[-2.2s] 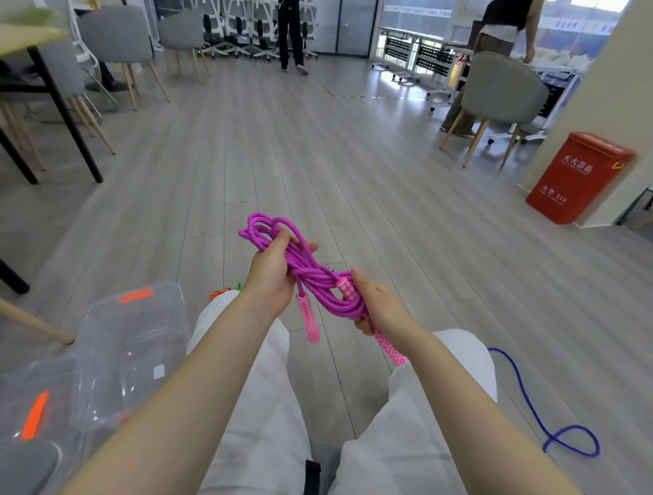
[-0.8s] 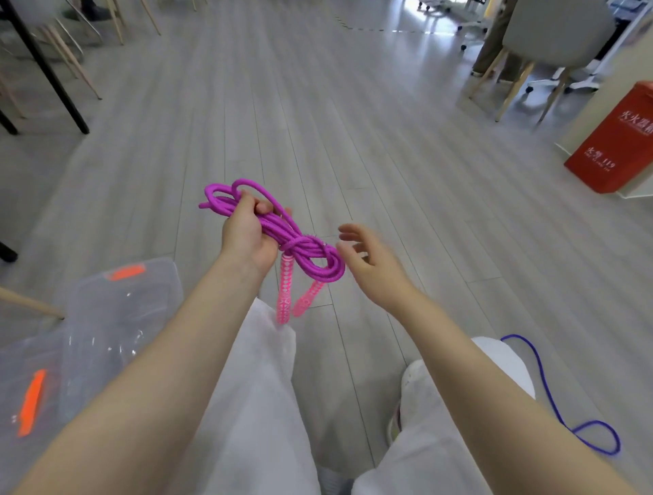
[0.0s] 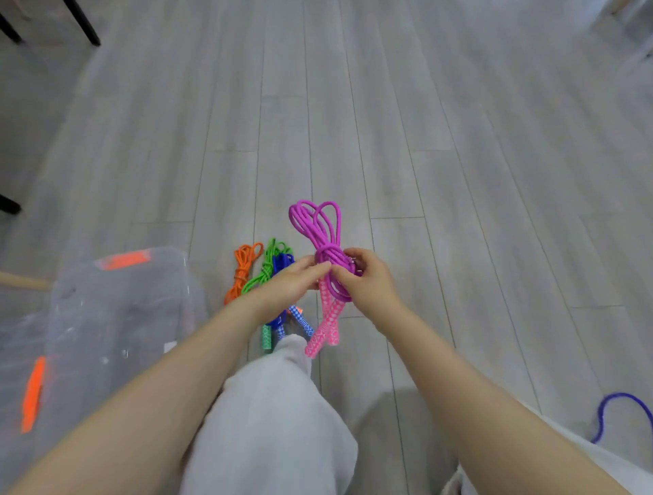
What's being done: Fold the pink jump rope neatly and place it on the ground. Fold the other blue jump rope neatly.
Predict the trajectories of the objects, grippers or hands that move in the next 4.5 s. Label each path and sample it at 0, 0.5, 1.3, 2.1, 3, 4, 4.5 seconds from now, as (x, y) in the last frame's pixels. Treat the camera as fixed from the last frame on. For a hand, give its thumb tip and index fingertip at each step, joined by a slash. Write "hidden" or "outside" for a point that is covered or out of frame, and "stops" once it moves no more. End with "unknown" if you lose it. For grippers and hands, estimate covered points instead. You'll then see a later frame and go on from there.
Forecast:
pink jump rope: (329, 260) (293, 264) (297, 284) (313, 298) stops
blue jump rope: (617, 403) (617, 403) (617, 403) (617, 403) outside outside outside
left hand: (335, 263)/(338, 263) (307, 295)/(290, 259) (293, 308)/(287, 275) (491, 403)/(506, 375) outside outside/(513, 482) outside
right hand: (333, 266)/(342, 252) (297, 282)/(303, 273) (319, 310)/(319, 291) (532, 457)/(538, 441) outside outside (614, 487)/(612, 463)

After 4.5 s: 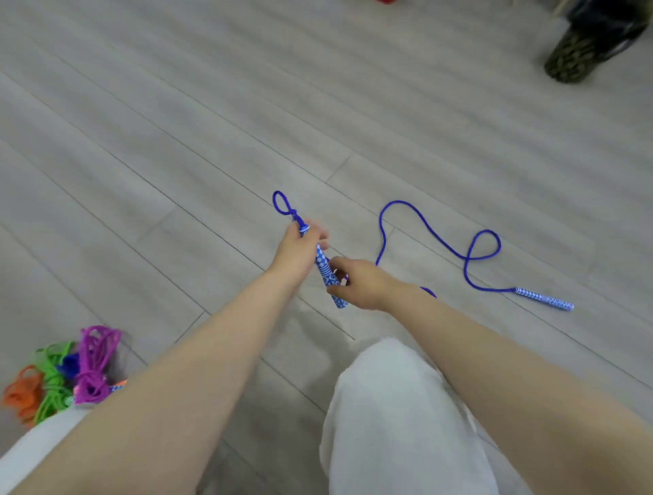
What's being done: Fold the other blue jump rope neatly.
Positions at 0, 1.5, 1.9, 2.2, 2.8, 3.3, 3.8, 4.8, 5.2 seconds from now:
right hand: (330, 287)/(328, 273) (118, 223)/(137, 216) outside outside outside outside outside outside outside

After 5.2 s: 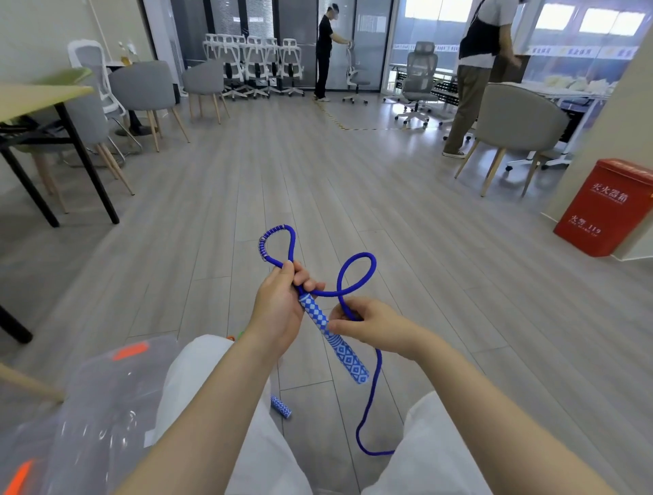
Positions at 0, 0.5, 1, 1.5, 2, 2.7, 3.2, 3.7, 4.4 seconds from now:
blue jump rope: (322, 296) (299, 314) (328, 304) (323, 307) (318, 285) (347, 290) (353, 287) (329, 279) (388, 288)
left hand: (290, 261)/(302, 268) (254, 251)/(268, 262) (330, 282)/(339, 293) (332, 286)/(338, 297) (319, 276)/(331, 289) (349, 284)/(363, 290) (356, 276)/(373, 283) (330, 255)/(342, 254) (390, 277)/(406, 276)
right hand: (326, 323)/(330, 325) (398, 269)/(389, 293) (328, 252)/(339, 263) (335, 255)/(346, 258) (354, 237)/(353, 255) (358, 222)/(349, 231) (378, 316)/(363, 296) (424, 350)/(426, 361) (463, 296)/(450, 307)

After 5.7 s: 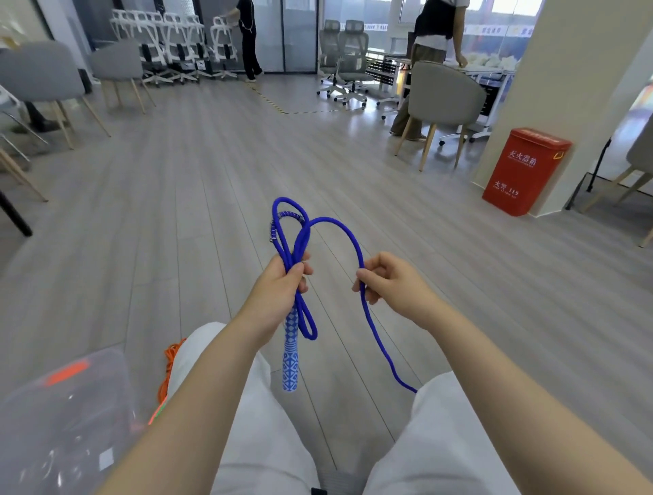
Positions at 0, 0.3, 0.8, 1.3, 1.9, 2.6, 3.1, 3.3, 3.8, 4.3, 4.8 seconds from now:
blue jump rope: (295, 272) (306, 275) (296, 273) (285, 267) (212, 245) (282, 267) (284, 271) (263, 256) (273, 269) (300, 273) (284, 249)
left hand: (299, 264)/(310, 254) (312, 267)/(324, 261) (298, 263)/(310, 256) (287, 256)/(303, 247) (213, 234)/(221, 225) (283, 255)/(297, 247) (286, 259)/(300, 251) (263, 250)/(273, 244) (275, 259)/(282, 254) (304, 269)/(311, 253) (282, 246)/(293, 237)
right hand: (359, 270)/(360, 274) (326, 245)/(327, 255) (305, 236)/(303, 241) (313, 300)/(301, 284) (363, 314)/(367, 328) (299, 243)/(301, 240) (295, 246)/(295, 236) (323, 264)/(321, 264) (328, 252)/(328, 263) (308, 217)/(309, 223) (308, 285)/(297, 269)

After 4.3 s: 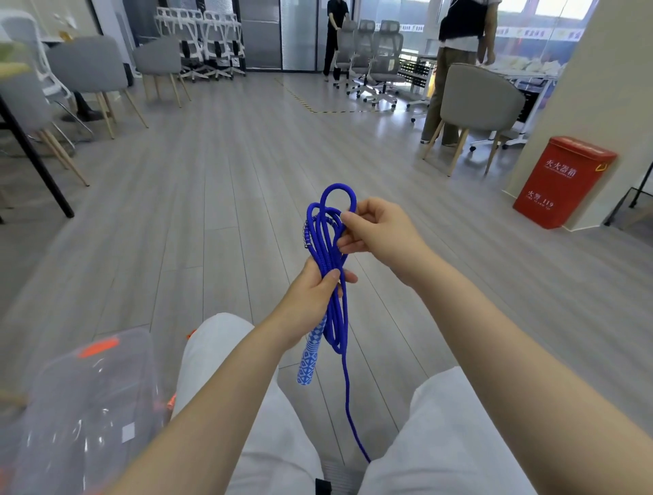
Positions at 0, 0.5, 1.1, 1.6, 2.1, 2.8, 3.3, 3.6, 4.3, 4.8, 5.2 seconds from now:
blue jump rope: (331, 269) (316, 245) (282, 223) (282, 253) (367, 299) (340, 296) (375, 322) (393, 333) (369, 318) (327, 279) (265, 285)
left hand: (334, 266)/(342, 251) (314, 242)/(326, 233) (285, 220)/(294, 213) (284, 247)/(289, 242) (367, 286)/(378, 274) (350, 290)/(351, 275) (376, 313)/(377, 288) (397, 327)/(400, 298) (373, 315)/(379, 293) (343, 280)/(346, 252) (271, 282)/(264, 261)
right hand: (343, 214)/(343, 221) (337, 282)/(326, 265) (346, 293)/(343, 306) (397, 263)/(387, 272) (390, 272)/(374, 278) (402, 335)/(398, 332) (410, 267)/(409, 267) (391, 243)/(389, 245) (404, 321)/(397, 316) (377, 384)/(374, 386) (409, 342)/(406, 354)

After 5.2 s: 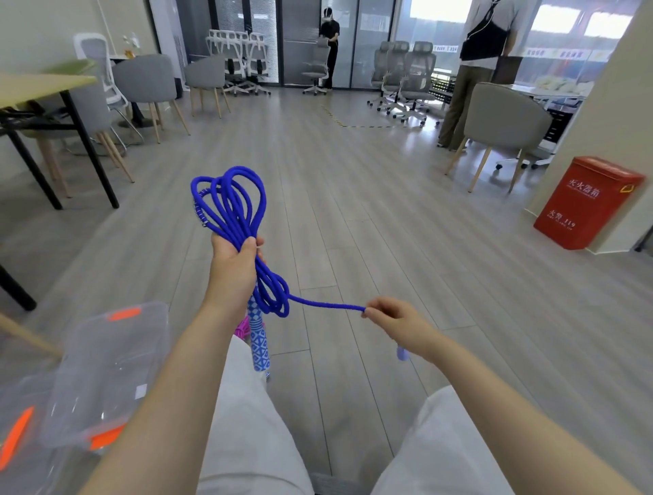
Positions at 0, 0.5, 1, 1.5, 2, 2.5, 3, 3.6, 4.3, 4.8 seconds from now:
blue jump rope: (246, 245) (292, 274) (352, 303) (303, 252) (346, 296) (340, 255) (319, 267) (336, 271) (327, 273) (321, 270)
left hand: (249, 241)/(246, 225) (295, 268)/(294, 252) (353, 314)/(364, 298) (308, 252)/(301, 243) (337, 299)/(343, 287) (344, 259)/(330, 253) (309, 269)/(304, 261) (313, 276)/(328, 268) (331, 283)/(336, 292) (318, 272)/(318, 281)
right hand: (366, 309)/(364, 320) (350, 243)/(350, 254) (355, 204)/(360, 213) (333, 314)/(336, 330) (339, 256)/(352, 256) (339, 263)/(340, 279) (314, 283)/(315, 298) (325, 272)/(324, 285) (325, 281)/(344, 302) (330, 277)/(339, 300)

